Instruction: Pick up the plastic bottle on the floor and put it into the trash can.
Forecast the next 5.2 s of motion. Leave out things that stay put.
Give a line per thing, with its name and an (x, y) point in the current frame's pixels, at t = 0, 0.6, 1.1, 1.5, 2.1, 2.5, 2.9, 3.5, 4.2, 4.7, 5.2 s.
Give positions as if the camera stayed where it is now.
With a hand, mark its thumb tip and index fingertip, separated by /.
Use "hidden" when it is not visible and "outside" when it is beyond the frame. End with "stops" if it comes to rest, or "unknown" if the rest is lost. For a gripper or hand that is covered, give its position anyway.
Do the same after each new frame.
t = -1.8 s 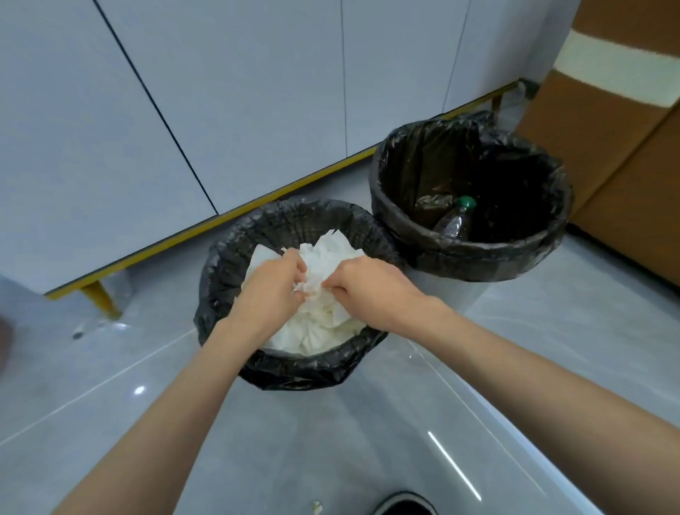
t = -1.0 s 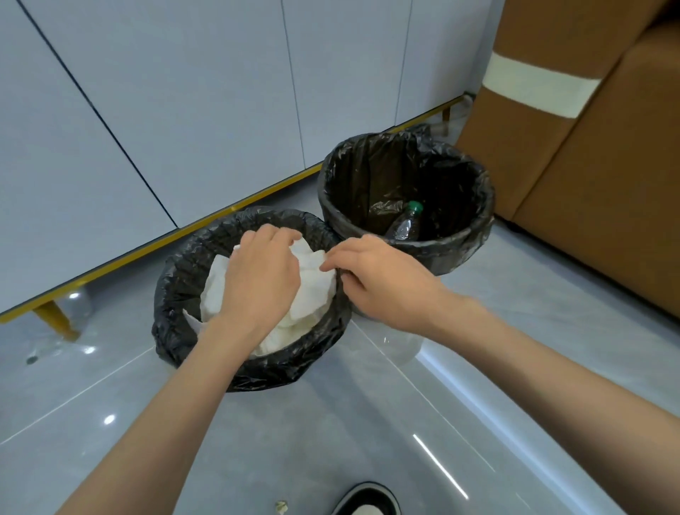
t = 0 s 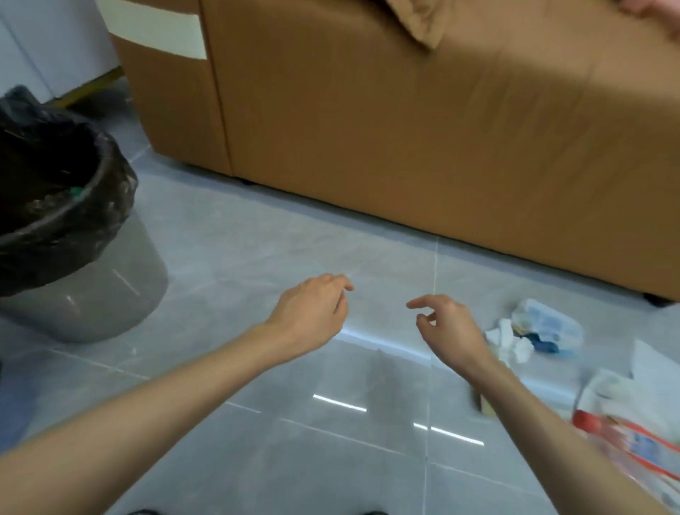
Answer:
small clear jar of grains: (486, 404) (504, 376) (434, 359) (407, 360) (394, 320) (397, 323) (392, 323) (315, 301) (73, 361) (12, 393) outside
crumpled white tissue: (509, 343) (509, 343) (509, 343) (509, 343) (509, 343) (508, 341) (453, 351) (374, 292) outside outside outside
left hand: (343, 292)/(353, 280) (410, 347)/(416, 333) (408, 351)/(393, 321) (412, 370)/(401, 326) (394, 326)/(376, 283) (395, 332)/(380, 290) (391, 334)/(375, 290) (325, 318)/(306, 268) (134, 369)/(117, 319) (84, 400)/(60, 345) outside
right hand: (420, 316)/(405, 306) (487, 378)/(517, 351) (418, 381)/(446, 340) (399, 386)/(411, 344) (478, 356)/(494, 334) (493, 366)/(492, 354) (461, 344)/(468, 333) (371, 275)/(370, 280) outside outside (24, 253)/(24, 235)

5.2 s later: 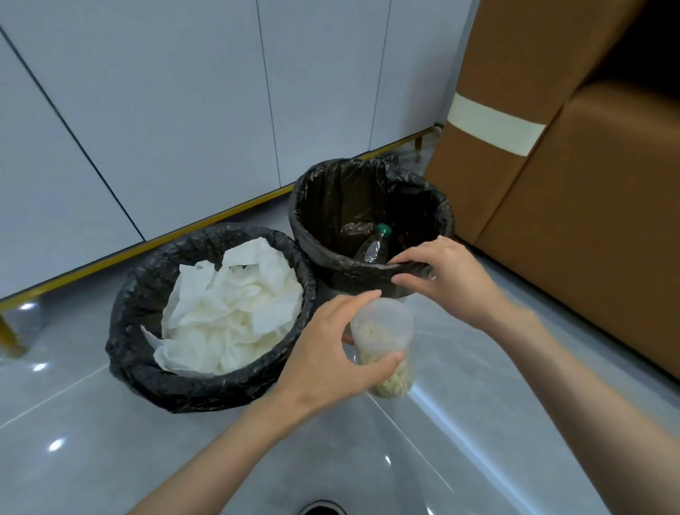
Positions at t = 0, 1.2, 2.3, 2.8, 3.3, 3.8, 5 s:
small clear jar of grains: (385, 346) (420, 276) hidden hidden hidden hidden hidden
gray trash can with black liner: (371, 234) (397, 247) (479, 347) stops
left hand: (402, 354)/(386, 288) (416, 293)/(421, 244) (441, 223)/(451, 196) (630, 389)/(647, 357) outside outside outside
right hand: (392, 278)/(391, 264) (423, 315)/(435, 312) (473, 289)/(463, 255) (677, 460)/(673, 421) outside outside outside

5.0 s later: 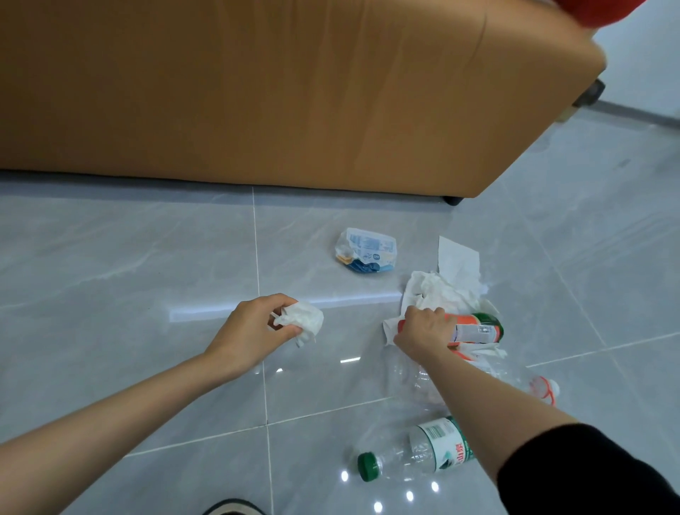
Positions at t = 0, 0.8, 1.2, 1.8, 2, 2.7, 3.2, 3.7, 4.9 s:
small wad of white tissue: (301, 320) (228, 321) (98, 337) (97, 337) (149, 322) (219, 317) (184, 303) outside hidden
orange-label bottle with red cap: (457, 329) (355, 312) (240, 361) (247, 354) stops
creased white tissue: hidden (356, 295) (356, 295) (356, 295) (356, 295) (319, 332) (306, 311) outside hidden
left hand: (300, 326)/(300, 306) (231, 331)/(232, 313) (111, 346)/(106, 328) (111, 345)/(106, 327) (158, 331)/(157, 314) (223, 322)/(220, 306) (190, 312)/(187, 295) outside unknown
right hand: (406, 328)/(411, 318) (302, 321)/(312, 306) (177, 347)/(195, 331) (235, 294)/(245, 289) (319, 309)/(322, 293) (312, 336)/(326, 328) (315, 310)/(314, 307) (15, 241)/(21, 218) unknown

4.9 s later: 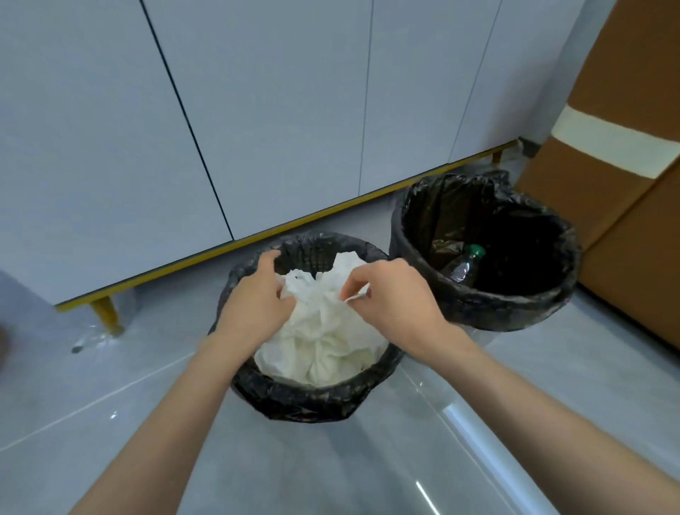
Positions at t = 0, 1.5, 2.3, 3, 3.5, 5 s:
left hand: (290, 294)/(278, 247) (545, 271)/(558, 245) outside outside outside outside
right hand: (355, 290)/(339, 291) (619, 326)/(580, 312) outside outside unknown

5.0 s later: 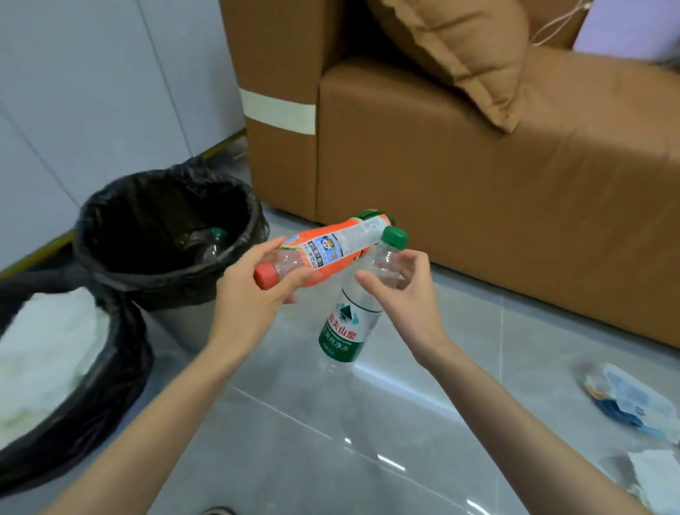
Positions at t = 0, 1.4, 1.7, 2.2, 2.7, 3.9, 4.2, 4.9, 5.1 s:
orange-label bottle with red cap: (324, 250) (171, 230) (170, 234) (169, 241) stops
folded white tissue: (656, 478) (656, 478) (656, 478) (656, 478) (656, 478) (583, 421) (571, 399) (522, 364) (502, 339)
clear water bottle with green cap: (360, 301) (224, 224) (209, 210) stops
blue and white plastic wrapper: (632, 401) (632, 401) (632, 401) (632, 401) (632, 401) (632, 401) (632, 401) (575, 351) (525, 320)
left hand: (311, 271)/(290, 239) (150, 196)/(129, 163) (186, 182)/(176, 152) (352, 220)/(349, 198) (518, 332)/(513, 310) (581, 441)/(579, 420) (553, 400)/(577, 402) (511, 365)/(530, 362) (502, 326)/(499, 330)
right hand: (357, 271)/(387, 254) (205, 194)/(228, 190) (238, 186)/(247, 164) (387, 244)/(387, 231) (575, 362)/(573, 348) (598, 408)/(599, 409) (608, 405)/(601, 393) (577, 365)/(573, 361) (525, 322)/(537, 321)

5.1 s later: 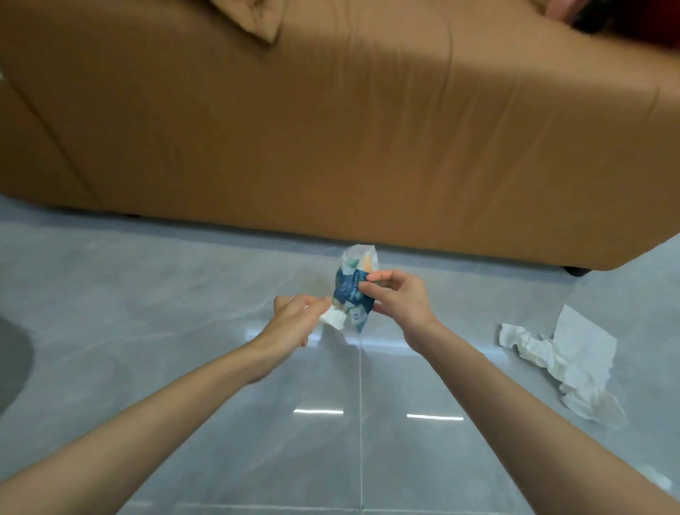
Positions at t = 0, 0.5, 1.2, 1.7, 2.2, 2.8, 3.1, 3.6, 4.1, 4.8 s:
folded white tissue: (331, 316) (60, 319) hidden outside hidden hidden hidden hidden hidden hidden
blue and white plastic wrapper: (355, 285) (59, 268) hidden hidden outside outside outside hidden hidden hidden
left hand: (328, 301)/(329, 305) (11, 328)/(44, 286) unknown
right hand: (358, 286)/(367, 283) (90, 272)/(98, 263) unknown

